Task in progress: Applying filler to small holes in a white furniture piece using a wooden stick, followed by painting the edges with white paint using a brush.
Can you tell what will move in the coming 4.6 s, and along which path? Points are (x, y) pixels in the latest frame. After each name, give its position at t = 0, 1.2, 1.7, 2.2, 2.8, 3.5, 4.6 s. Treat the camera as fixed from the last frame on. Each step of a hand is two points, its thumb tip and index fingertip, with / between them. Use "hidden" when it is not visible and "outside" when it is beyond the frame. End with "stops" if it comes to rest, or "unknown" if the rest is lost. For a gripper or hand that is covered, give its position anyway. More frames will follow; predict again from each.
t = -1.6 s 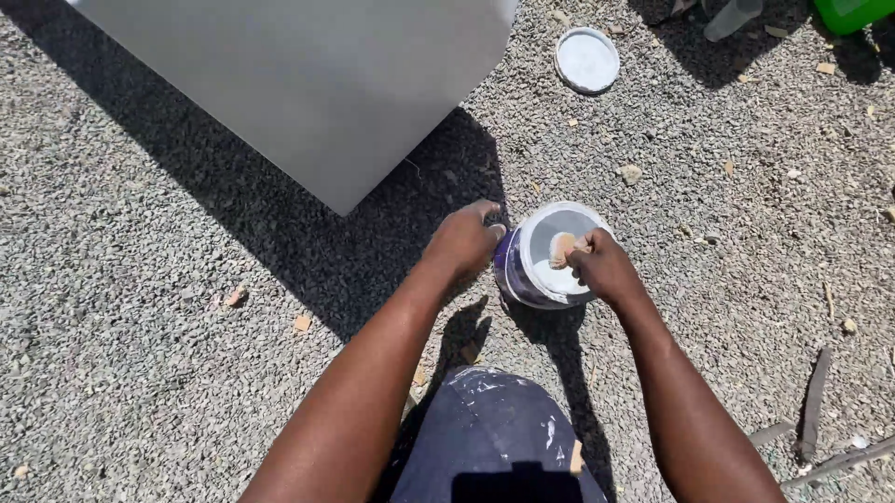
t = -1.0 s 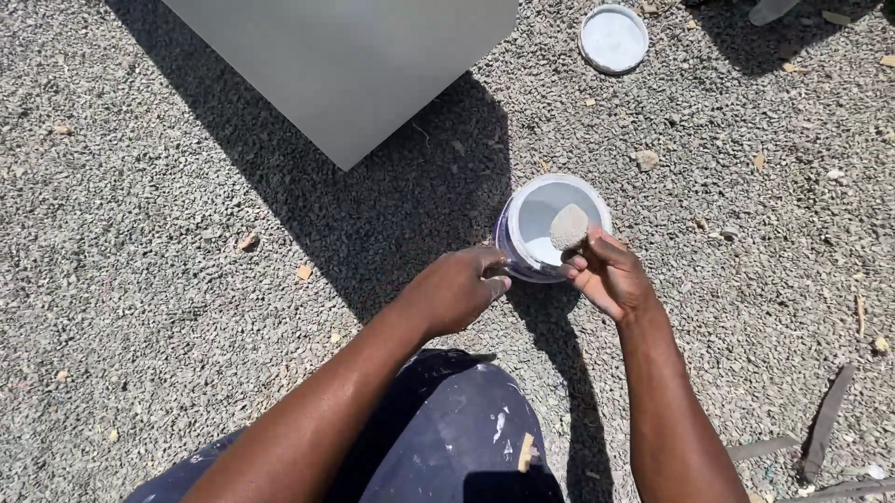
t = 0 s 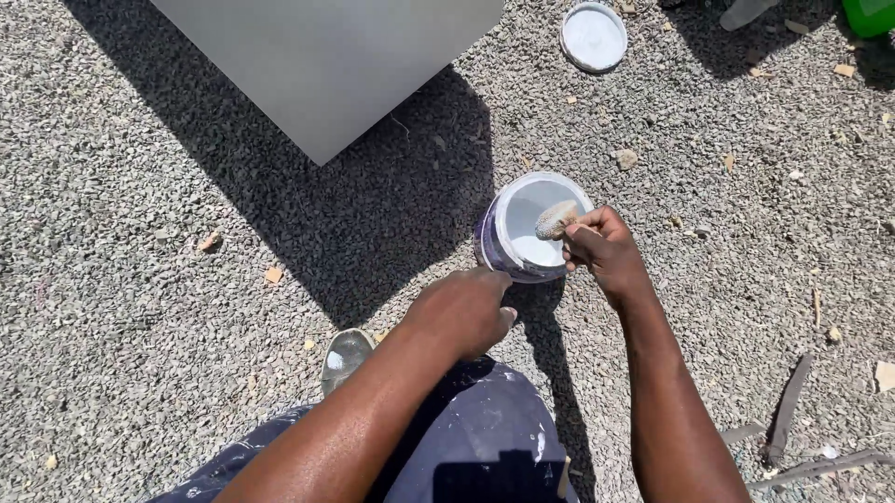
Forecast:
paint-soaked cloth pad: (558, 221) (524, 227) (537, 222) (530, 228) (527, 228) (577, 234) (406, 185)
purple paint bucket with white rim: (537, 228) (537, 228) (537, 228) (537, 228) (537, 231) (561, 218) (569, 225)
left hand: (504, 313)/(504, 284) (478, 299)/(505, 263) (475, 307)/(494, 281) (476, 309)/(485, 290) (493, 261)/(482, 236) (530, 254)/(532, 250) (429, 282)/(421, 247)
right hand: (570, 228)/(578, 228) (527, 221)/(523, 225) (548, 220)/(536, 214) (530, 214)/(532, 219) (528, 209)/(537, 225) (585, 226)/(569, 207) (417, 192)/(416, 195)

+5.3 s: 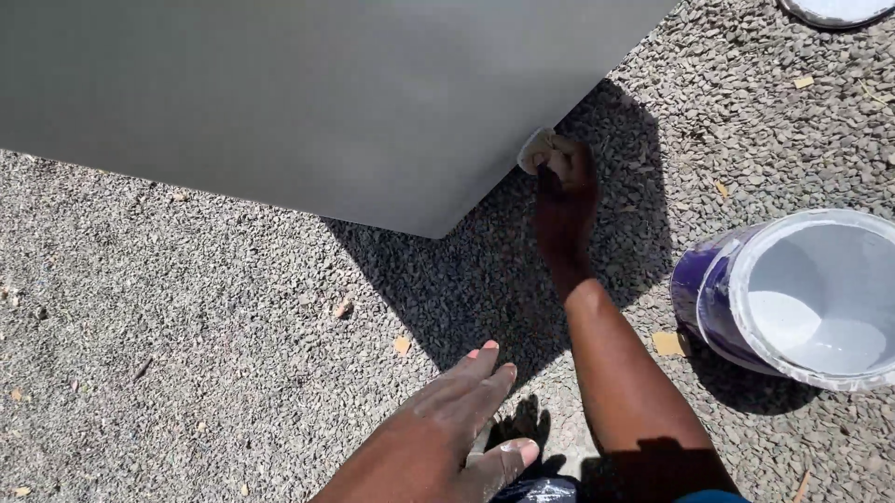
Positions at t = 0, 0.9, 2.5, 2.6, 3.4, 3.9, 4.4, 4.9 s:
paint-soaked cloth pad: (537, 151) (675, 22) hidden (611, 71) (643, 11) (537, 288) (753, 276) (744, 263)
left hand: (527, 452)/(507, 365) (503, 379)/(489, 293) (550, 421)/(539, 318) (556, 430)/(547, 324) (582, 401)/(563, 298) outside/(700, 498) (697, 434)/(723, 357) (716, 454)/(732, 376)
right hand: (547, 165)/(551, 142) (679, 26)/(695, 18) unknown

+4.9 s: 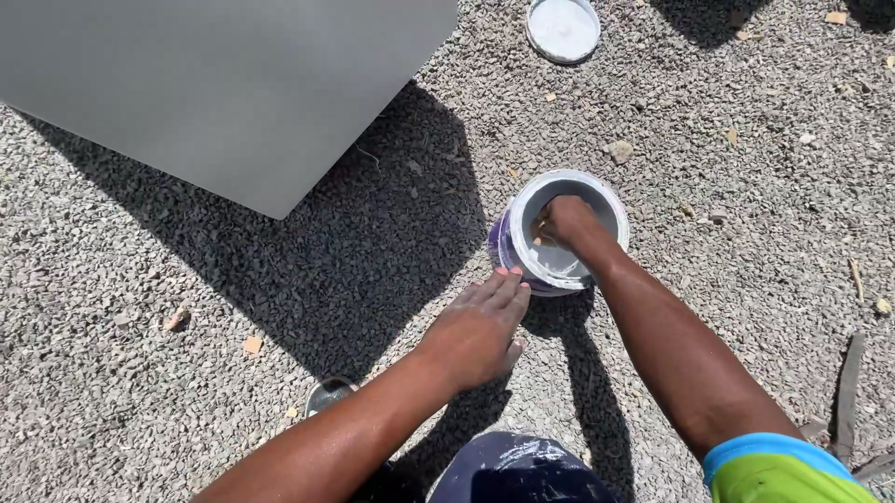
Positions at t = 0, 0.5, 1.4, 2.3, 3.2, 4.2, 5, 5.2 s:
paint-soaked cloth pad: (543, 231) (562, 227) (558, 230) (371, 83) (307, 150) outside outside (352, 40)
left hand: (521, 345)/(527, 290) (522, 355)/(528, 307) (483, 376)/(476, 327) (370, 290)/(356, 235) (430, 290)/(416, 224) (431, 298)/(413, 221) (445, 302)/(426, 216) (454, 290)/(434, 219)
right hand: (541, 238)/(540, 234) (577, 221)/(569, 224) (554, 205)/(541, 211) (368, 117)/(364, 85) (353, 109)/(351, 91) outside outside (358, 38)/(360, 39)

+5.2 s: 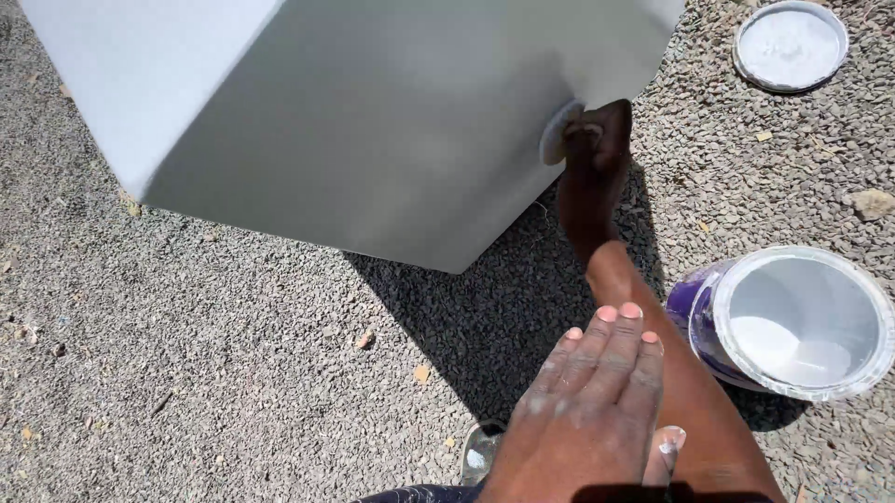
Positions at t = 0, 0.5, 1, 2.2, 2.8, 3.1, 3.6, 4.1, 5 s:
paint-soaked cloth pad: (562, 134) (451, 281) (313, 220) (792, 319) (835, 320) (876, 456) outside outside outside
purple paint bucket with white rim: (787, 324) (787, 324) (787, 324) (787, 324) (787, 324) (787, 324) (787, 324) outside outside
left hand: (681, 436)/(651, 340) (651, 472)/(636, 386) outside/(725, 429) (734, 371)/(724, 367) (741, 354)/(727, 328) outside/(698, 449) (743, 335)/(677, 335) outside/(796, 278) outside/(849, 39)
right hand: (569, 132)/(570, 134) (456, 285)/(459, 279) (350, 228)/(360, 215) (820, 317)/(804, 319) (833, 350)/(842, 319) (878, 499)/outside outside outside outside

